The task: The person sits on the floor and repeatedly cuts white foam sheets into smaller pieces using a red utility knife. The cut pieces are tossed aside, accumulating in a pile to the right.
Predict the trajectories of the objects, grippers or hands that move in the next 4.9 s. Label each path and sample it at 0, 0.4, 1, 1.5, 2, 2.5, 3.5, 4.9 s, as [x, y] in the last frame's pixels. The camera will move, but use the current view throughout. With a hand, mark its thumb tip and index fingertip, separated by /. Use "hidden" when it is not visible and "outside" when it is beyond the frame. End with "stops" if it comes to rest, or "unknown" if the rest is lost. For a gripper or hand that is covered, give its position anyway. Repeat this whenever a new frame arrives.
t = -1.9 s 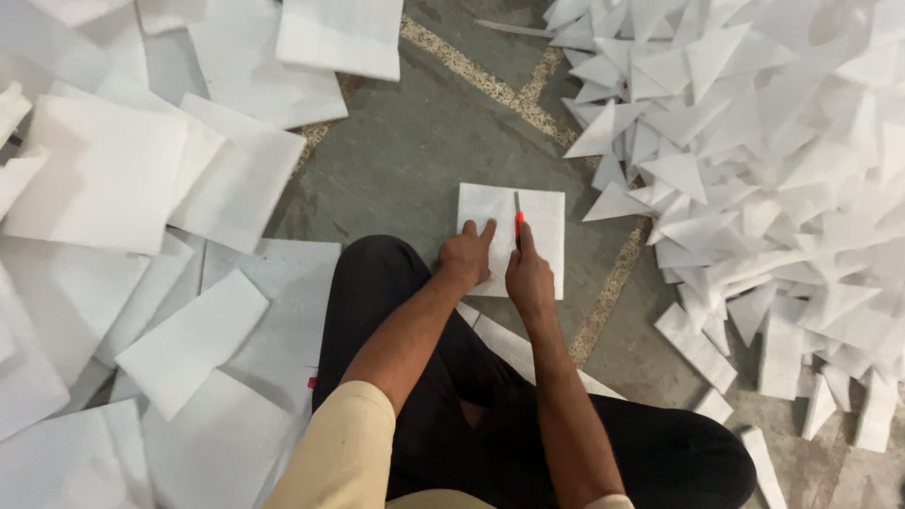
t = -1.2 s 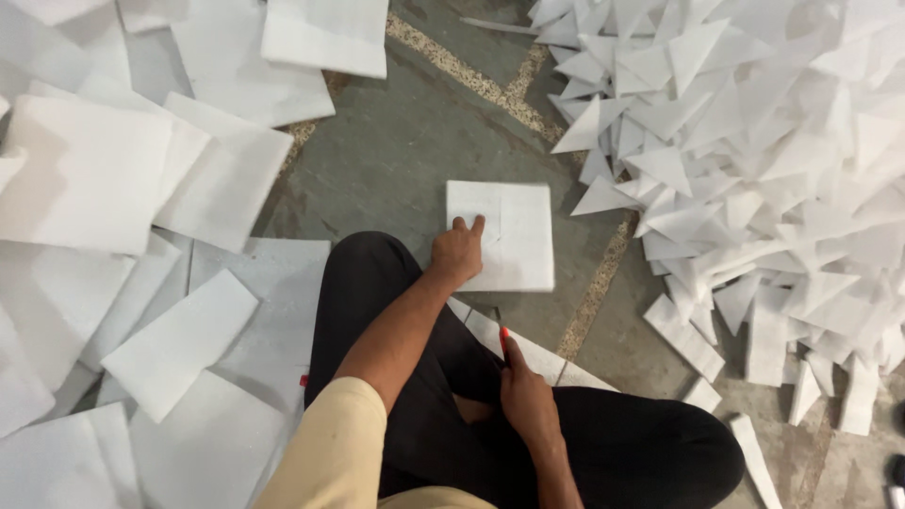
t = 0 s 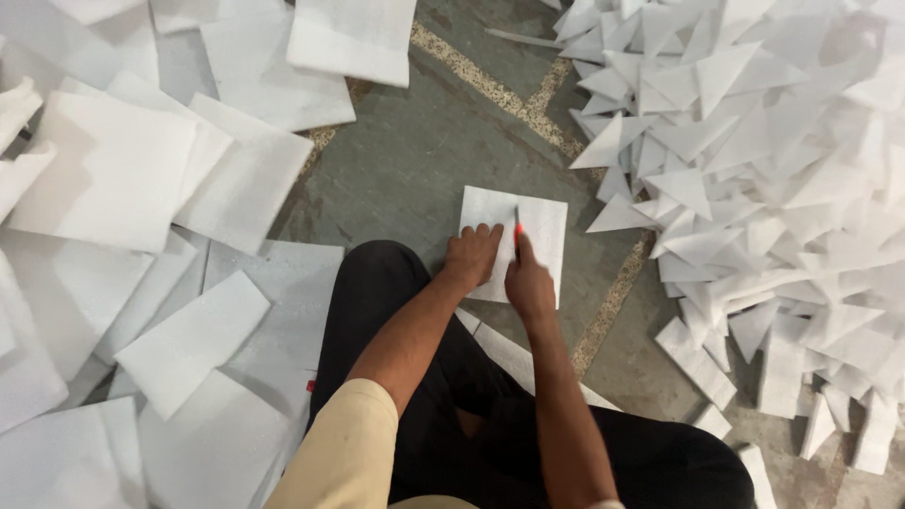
red utility knife: [519, 236] [526, 314] [553, 270] [556, 299] [532, 330] [550, 320] [624, 361] [560, 329]
white foam sheet: [512, 246] [508, 240] [497, 266] [529, 282] [513, 303] [523, 314] [708, 293] hidden
white foam sheet: [246, 175] [246, 175] [246, 175] [246, 175] [246, 175] [246, 175] [246, 175] [497, 239]
left hand: [484, 260]/[497, 226] [494, 249]/[498, 235] [477, 251]/[471, 222] [517, 282]/[523, 261] [506, 286]/[508, 261] [512, 327]/[513, 294] [699, 324]/[725, 255] [472, 271]/[494, 255]
right hand: [515, 266]/[522, 236] [518, 344]/[533, 323] [525, 272]/[523, 284] [533, 302]/[530, 301] [511, 341]/[530, 323] [525, 344]/[544, 323] [626, 353]/[606, 346] [545, 346]/[550, 328]

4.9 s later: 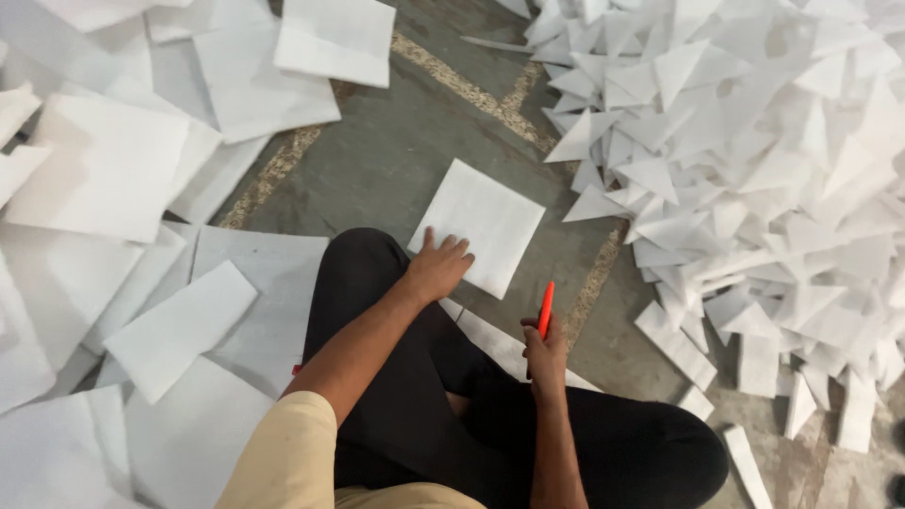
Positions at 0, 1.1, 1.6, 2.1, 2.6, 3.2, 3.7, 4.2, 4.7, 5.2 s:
red utility knife: [544, 311] [590, 330] [569, 305] [561, 268] [542, 263] [482, 198] [472, 168] [486, 293] [501, 282] [485, 171]
white foam sheet: [478, 228] [485, 228] [485, 228] [485, 228] [483, 216] [471, 207] [468, 208] [469, 210] [476, 203] [476, 207]
left hand: [457, 260]/[478, 245] [496, 355]/[486, 332] [488, 353]/[476, 334] [494, 315]/[487, 309] [471, 255]/[449, 210] [451, 243]/[454, 190] [453, 215]/[454, 189] [454, 245]/[455, 188] [458, 240]/[462, 199] [460, 254]/[464, 191]
right hand: [531, 328]/[535, 312] [561, 349]/[580, 315] [558, 322]/[578, 291] [556, 288]/[568, 257] [537, 286]/[550, 258] [479, 229]/[488, 191] [471, 191]/[474, 160] [492, 321]/[493, 288] [501, 314]/[511, 279] [483, 198]/[488, 166]

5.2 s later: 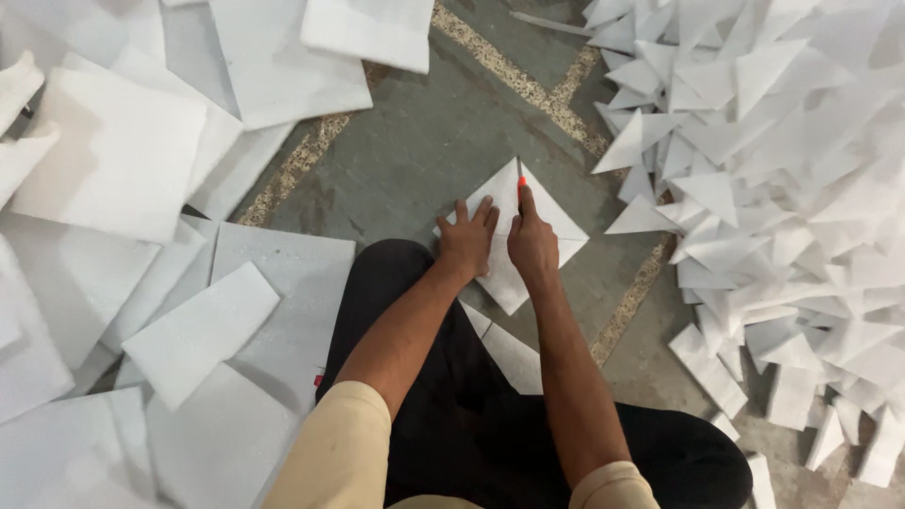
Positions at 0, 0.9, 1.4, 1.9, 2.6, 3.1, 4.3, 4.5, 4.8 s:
red utility knife: [522, 189] [519, 339] [523, 211] [516, 293] [521, 272] [520, 210] [577, 295] [565, 282] [558, 284]
white foam sheet: [512, 236] [520, 238] [516, 237] [514, 238] [512, 241] [513, 237] [524, 291] [531, 285] [544, 283]
left hand: [483, 274]/[494, 206] [491, 272]/[488, 221] [490, 271]/[494, 210] [484, 268]/[494, 213] [488, 263]/[498, 214] [487, 258]/[498, 211] [480, 265]/[467, 230] [504, 269]/[492, 232] [529, 285]/[522, 250]
right hand: [516, 219]/[527, 184] [518, 372]/[525, 331] [517, 243]/[528, 209] [518, 322]/[523, 290] [515, 299]/[529, 264] [516, 234]/[524, 202] [548, 299]/[545, 299] [540, 289]/[536, 289] [542, 292]/[540, 277]

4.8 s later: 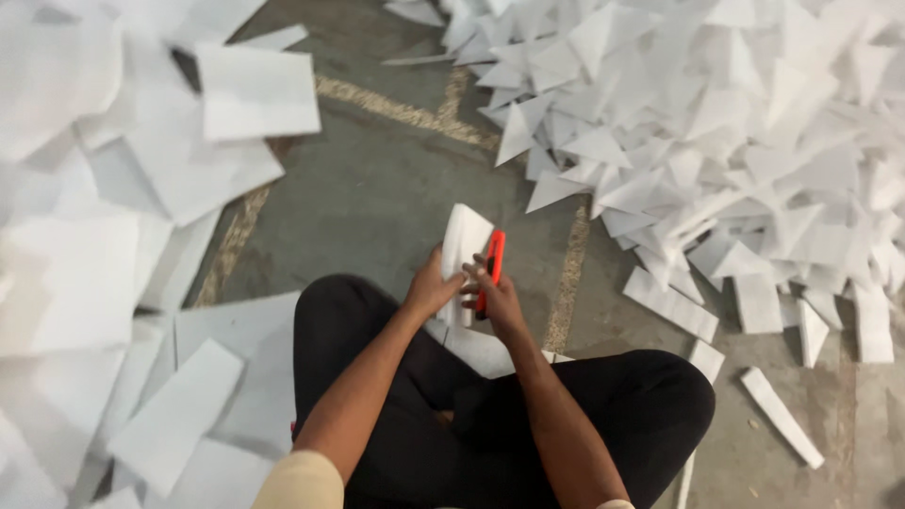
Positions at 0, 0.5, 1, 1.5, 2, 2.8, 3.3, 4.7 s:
red utility knife: [493, 263] [494, 272] [499, 273] [548, 269] [562, 250] [524, 249] [507, 257] [404, 187]
white foam sheet: [464, 263] [457, 273] [480, 298] [436, 258] [481, 319] hidden hidden hidden
white foam sheet: [198, 156] [198, 156] [198, 156] [198, 156] [198, 156] [198, 156] [268, 143] [409, 233]
left hand: [464, 272]/[451, 245] [443, 244]/[439, 226] [473, 319]/[480, 286] [456, 268]/[437, 237] [519, 303]/[520, 274] [230, 206]/[211, 176] [311, 193]/[317, 164] [410, 272]/[398, 213]
right hand: [480, 275]/[478, 263] [463, 292]/[466, 285] [476, 309]/[492, 269] [514, 292]/[537, 283] [549, 261]/[549, 267] [506, 267]/[508, 267] [494, 274]/[500, 267] [410, 213]/[405, 182]

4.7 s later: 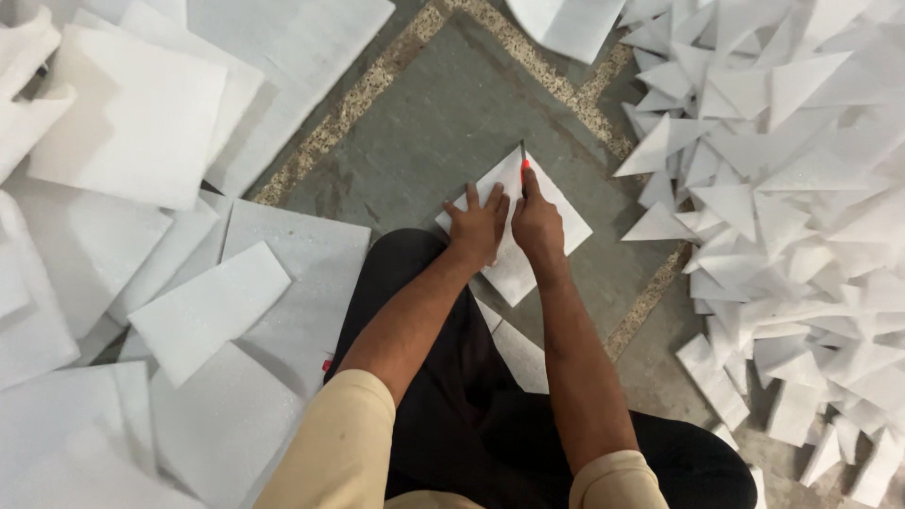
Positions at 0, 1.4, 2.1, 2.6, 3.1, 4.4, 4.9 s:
red utility knife: [526, 173] [537, 178] [525, 352] [541, 229] [533, 267] [547, 209] [522, 353]
white foam sheet: [515, 226] [526, 228] [525, 225] [532, 231] stops
left hand: [489, 261]/[504, 195] [497, 244]/[508, 195] [496, 256]/[506, 200] [503, 259]/[513, 202] [506, 260]/[514, 203] [508, 251]/[523, 206] [509, 256]/[524, 217]
right hand: [520, 202]/[529, 168] [532, 209]/[543, 174] [530, 384]/[534, 345] [534, 255]/[550, 222] [530, 294]/[538, 263] [541, 233]/[555, 204] [521, 374]/[540, 344]

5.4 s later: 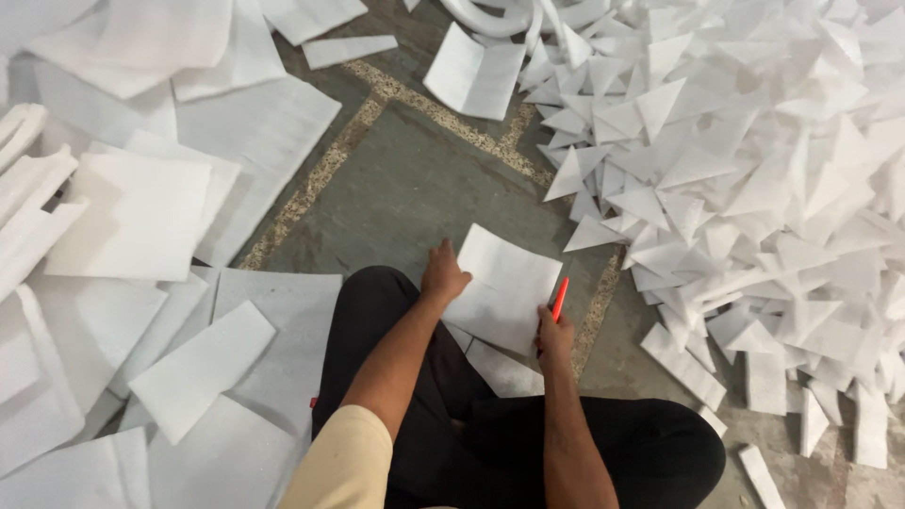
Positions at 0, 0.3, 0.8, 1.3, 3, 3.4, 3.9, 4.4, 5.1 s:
red utility knife: [560, 298] [536, 294] [535, 303] [529, 322] [620, 328] [582, 327] [561, 321] [586, 316] [583, 327]
white foam sheet: [502, 290] [508, 289] [501, 301] [505, 317] hidden hidden hidden hidden hidden
creased white foam sheet: [474, 73] [474, 73] [474, 73] [474, 73] [474, 73] [474, 73] [459, 63] [554, 261] [554, 372]
left hand: [471, 276]/[455, 246] [515, 287]/[510, 272] [498, 280]/[498, 262] [509, 319]/[511, 300] [790, 129]/[794, 83] [509, 152]/[500, 111] [467, 119]/[451, 92] [512, 339]/[524, 297] [531, 320]/[556, 330]
right hand: [540, 309]/[541, 311] [528, 302]/[522, 297] [508, 316]/[508, 313] [509, 333]/[526, 310] [605, 323]/[598, 318] [564, 324]/[568, 322] [546, 322]/[549, 320] [560, 319]/[567, 312] [560, 333]/[548, 330]

